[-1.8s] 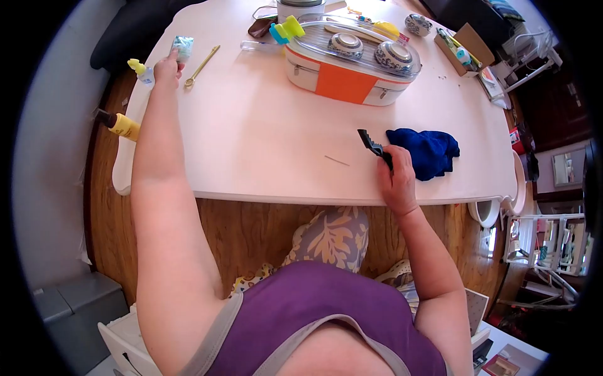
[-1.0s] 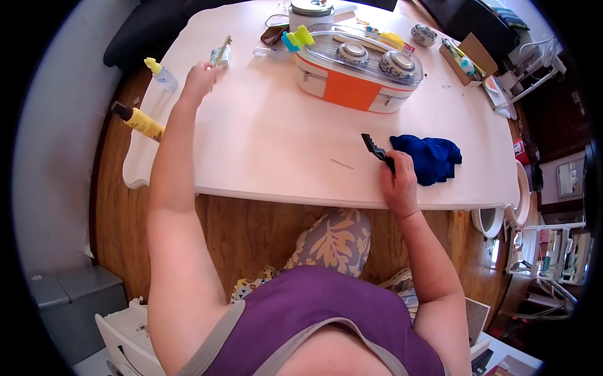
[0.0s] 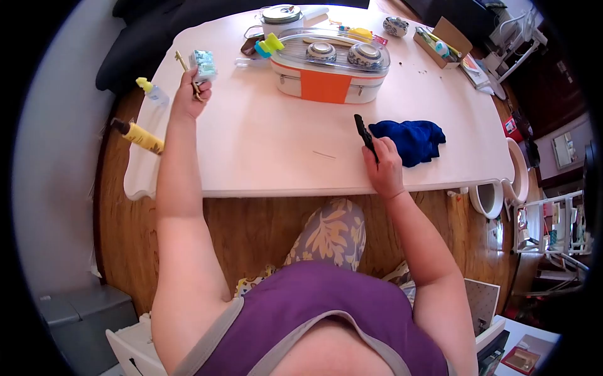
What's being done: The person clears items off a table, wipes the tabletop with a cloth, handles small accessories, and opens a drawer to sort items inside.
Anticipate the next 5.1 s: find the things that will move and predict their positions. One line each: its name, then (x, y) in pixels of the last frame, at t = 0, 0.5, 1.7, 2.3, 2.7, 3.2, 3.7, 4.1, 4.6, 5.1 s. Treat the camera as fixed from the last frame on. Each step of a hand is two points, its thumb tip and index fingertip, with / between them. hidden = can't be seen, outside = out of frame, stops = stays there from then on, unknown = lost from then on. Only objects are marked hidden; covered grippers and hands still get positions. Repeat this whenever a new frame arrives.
small patterned tissue pack: (204, 65) (302, 144) (394, 137) (396, 137) (394, 135) stops
long gold spoon: (188, 76) (278, 153) (394, 147) (394, 144) (392, 142) stops
black folding comb: (365, 134) (366, 158) (399, 127) (397, 127) stops
white table drawer: hidden (445, 214) (435, 186) (430, 224) stops
stack of certificates in plastic sleeves: hidden hidden hidden (429, 202) (430, 206) (429, 205) (426, 202) (427, 203) (428, 204) (450, 191)
left hand: (198, 69)/(204, 73) (282, 141)/(321, 147) (404, 156)/(397, 135) (404, 155)/(395, 135) (403, 154)/(392, 134) stops
right hand: (368, 149)/(372, 140) (376, 171)/(366, 176) (430, 194)/(430, 185) (434, 248)/(434, 242) (432, 262)/(434, 257) (438, 227)/(436, 225) (434, 226)/(430, 226) (435, 227)/(437, 229) (438, 230)/(444, 236) (466, 204)/(460, 195)

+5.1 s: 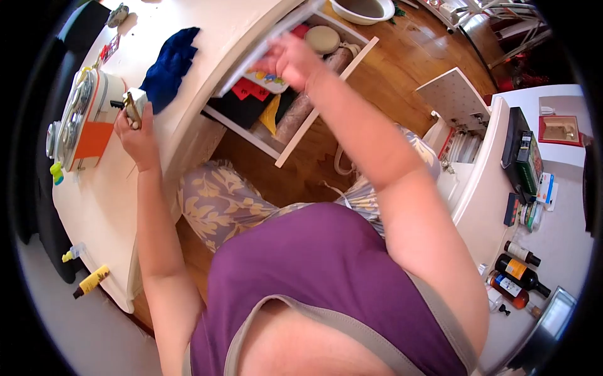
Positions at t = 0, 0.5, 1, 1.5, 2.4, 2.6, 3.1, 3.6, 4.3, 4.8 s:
stack of certificates in plastic sleeves: (264, 45) (245, 45) (244, 49) (262, 53) (249, 51) (256, 51) (250, 39) (252, 39) (252, 43) (276, 64)
flat colorful cartoon box: (269, 78) (269, 78) (269, 78) (273, 69) (264, 46) (286, 34) (288, 35) (288, 36) (285, 46) hidden
right hand: (271, 40)/(263, 39) (257, 17)/(255, 24) (269, 12)/(263, 23) (275, 32)/(269, 46) (278, 24)/(277, 25) (268, 43)/(268, 37) (250, 47)/(264, 44) (248, 52)/(251, 47) (248, 59)/(268, 62) (283, 65)/(272, 61)

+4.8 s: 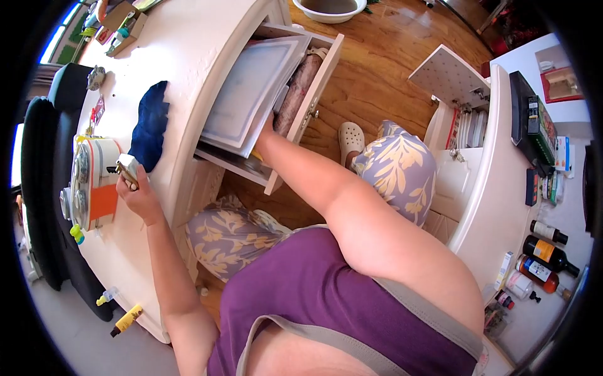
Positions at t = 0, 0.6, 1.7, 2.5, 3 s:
stack of certificates in plastic sleeves: (254, 91) (238, 87) (249, 109) (247, 111) (216, 102)
plastic-wrapped pinkish roll: (298, 94) (298, 94) (288, 137) (289, 116) (268, 102)
right hand: (257, 94)/(247, 92) (223, 108)/(223, 98) (268, 171)/(266, 155) (270, 185)/(277, 156) (227, 125)/(232, 107)

